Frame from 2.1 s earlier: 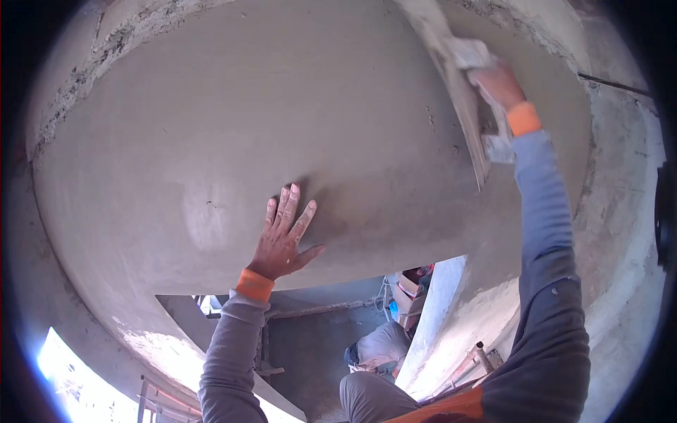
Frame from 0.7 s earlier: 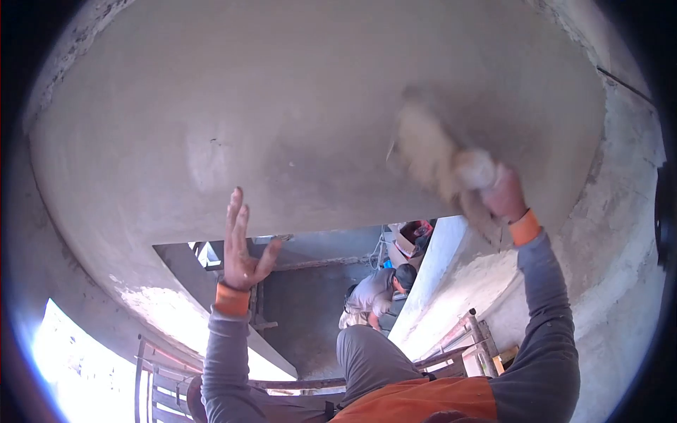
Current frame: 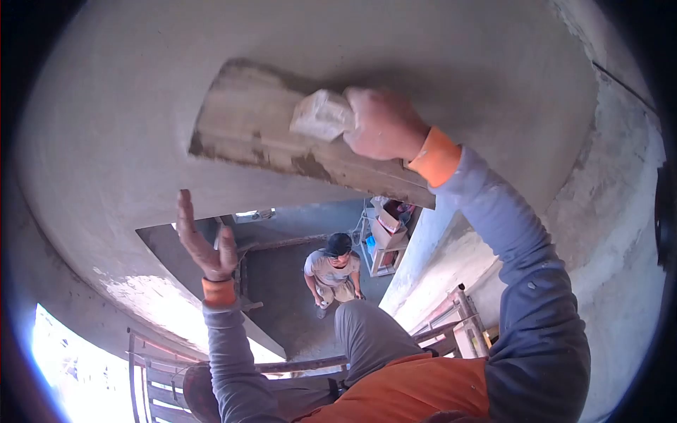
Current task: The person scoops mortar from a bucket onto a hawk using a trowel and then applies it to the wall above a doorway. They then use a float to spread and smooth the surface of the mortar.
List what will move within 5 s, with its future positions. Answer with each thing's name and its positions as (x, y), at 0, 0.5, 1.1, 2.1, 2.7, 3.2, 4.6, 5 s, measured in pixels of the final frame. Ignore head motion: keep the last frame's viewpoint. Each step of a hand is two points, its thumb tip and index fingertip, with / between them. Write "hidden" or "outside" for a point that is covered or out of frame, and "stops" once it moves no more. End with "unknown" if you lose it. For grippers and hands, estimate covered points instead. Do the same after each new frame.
large wooden plastering float: (307, 132) (530, 142) (459, 88) (517, 98) (416, 95) (212, 230) (338, 166) (146, 118)
left hand: (227, 229)/(181, 204) (250, 233)/(215, 207) (261, 232)/(232, 204) (250, 232)/(210, 202) (222, 224)/(177, 200) (268, 405)/(173, 413) (250, 230)/(217, 189) (89, 293)/(77, 279)
right hand: (350, 124)/(356, 112) (531, 142)/(530, 141) (487, 104)/(491, 89) (518, 89)/(510, 88) (427, 90)/(425, 85) (261, 230)/(256, 209) (368, 238)/(366, 190) (144, 133)/(169, 103)

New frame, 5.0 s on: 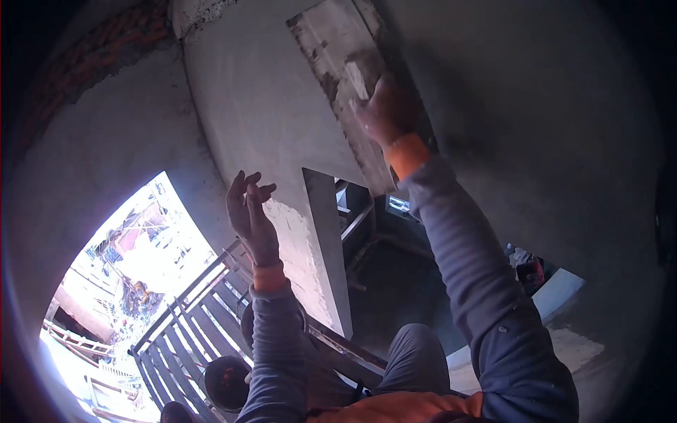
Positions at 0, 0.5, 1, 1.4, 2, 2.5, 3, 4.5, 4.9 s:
large wooden plastering float: (358, 90) (311, 109) (358, 84) (389, 11) (641, 135) (444, 147) (349, 13) hidden (616, 91)
left hand: (252, 186)/(244, 172) (285, 194)/(270, 176) (330, 103)/(323, 94) (371, 35)/(381, 19) unknown
right hand: (353, 101)/(380, 87) (310, 107)/(334, 94) (330, 119)/(343, 116) (362, 45)/(373, 34) (638, 148)/(643, 132) (464, 199)/(460, 192) (342, 45)/(349, 46) unknown

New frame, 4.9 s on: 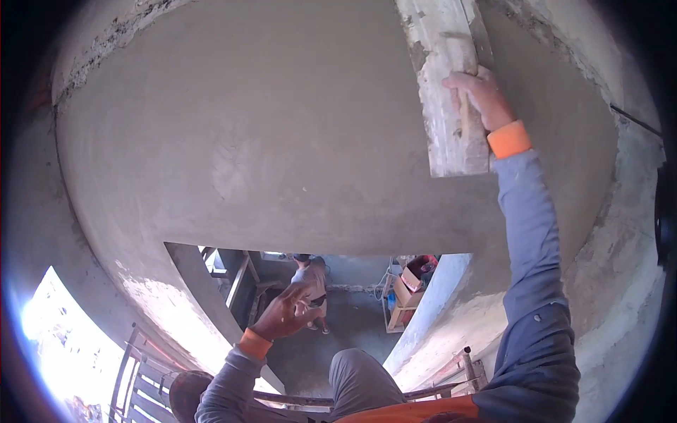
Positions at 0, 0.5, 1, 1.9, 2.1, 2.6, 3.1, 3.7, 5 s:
large wooden plastering float: (450, 79) (528, 120) (483, 84) (410, 107) (504, 111) (352, 74) (397, 211) (486, 273) (275, 263)
left hand: (318, 315)/(313, 284) (290, 339)/(287, 309) (294, 350)/(293, 319) (306, 355)/(310, 329) (303, 355)/(307, 327) (306, 359)/(312, 330) (287, 345)/(281, 315) (337, 243)/(313, 197) (301, 367)/(277, 344)
right hand: (454, 80)/(457, 83) (534, 129)/(535, 129) (487, 76)/(490, 68) (436, 97)/(433, 75) (509, 112)/(513, 105) (321, 53)/(331, 45) (422, 231)/(413, 203) (493, 291)/(492, 274) (284, 314)/(282, 290)

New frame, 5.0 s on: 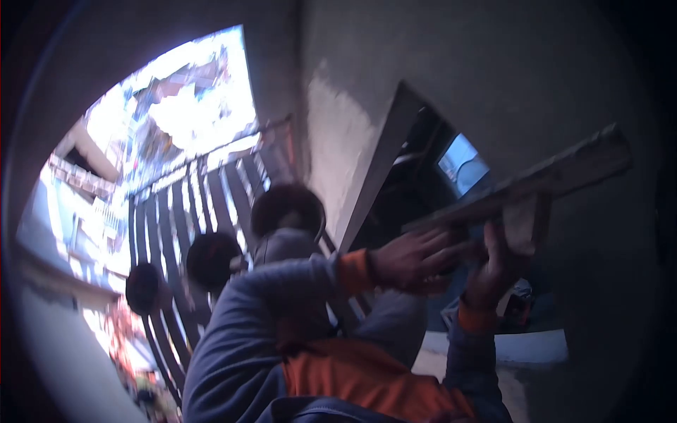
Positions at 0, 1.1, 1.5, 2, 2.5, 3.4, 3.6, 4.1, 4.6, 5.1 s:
large wooden plastering float: (518, 190) (198, 230) (208, 253) (212, 246) (212, 246) (212, 246) (212, 246) (212, 246) hidden hidden
small dark finishing trowel: hidden hidden hidden hidden hidden hidden hidden hidden (464, 422) (373, 419)
left hand: (452, 280)/(470, 246) (193, 245)/(180, 240) (203, 265)/(192, 261) (207, 270)/(191, 267) (308, 125)/(287, 100) (566, 220)/(584, 187) (565, 220)/(585, 198) (563, 220)/(582, 196) (562, 215)/(580, 195) (569, 241)/(589, 210)
right hand: (489, 231)/(507, 214) (393, 260)/(396, 252) (383, 268)/(386, 262) (404, 271)/(407, 263) (592, 291)/(598, 293) (608, 299)/(625, 305) (608, 300)/(625, 303) (607, 296)/(624, 299) (532, 394)/(549, 398) (357, 417)/outside

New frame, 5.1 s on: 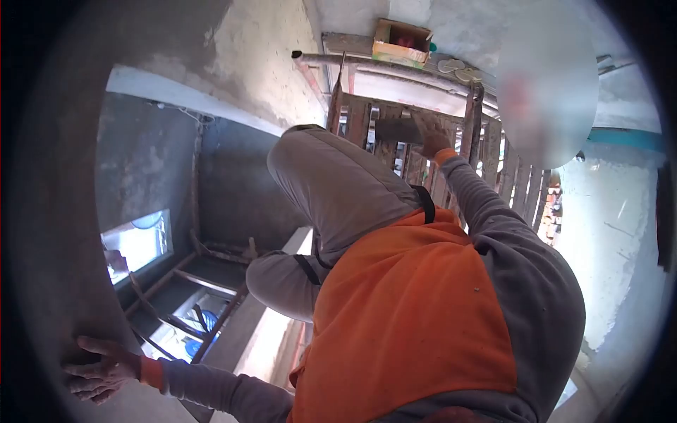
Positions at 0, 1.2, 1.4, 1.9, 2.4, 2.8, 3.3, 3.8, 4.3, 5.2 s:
small dark finishing trowel: (404, 130) hidden hidden hidden hidden hidden hidden hidden outside outside

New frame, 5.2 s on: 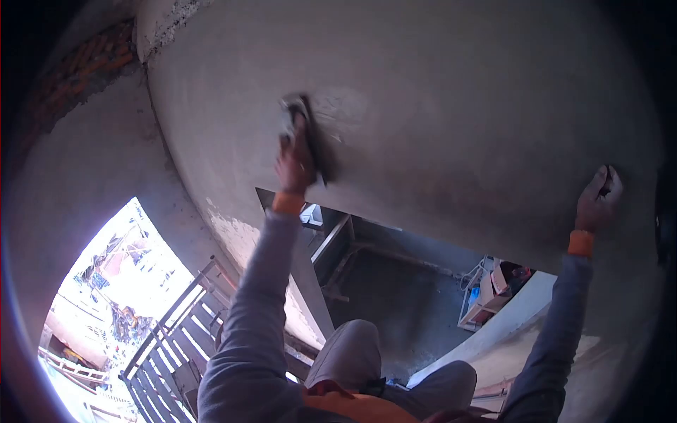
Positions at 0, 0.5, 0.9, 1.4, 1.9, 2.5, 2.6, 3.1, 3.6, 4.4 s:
small dark finishing trowel: (305, 135) (266, 65) (250, 51) (267, 7) (333, 10) (416, 93) (362, 67) (421, 58) (457, 66) (497, 23)
left hand: (305, 139)/(305, 119) (267, 53)/(260, 46) (250, 42)/(245, 28) (266, 5)/outside (332, 12)/outside (406, 107)/(433, 83) (351, 78)/(372, 54) (406, 76)/(447, 54) (441, 78)/(480, 65) (497, 30)/(510, 5)

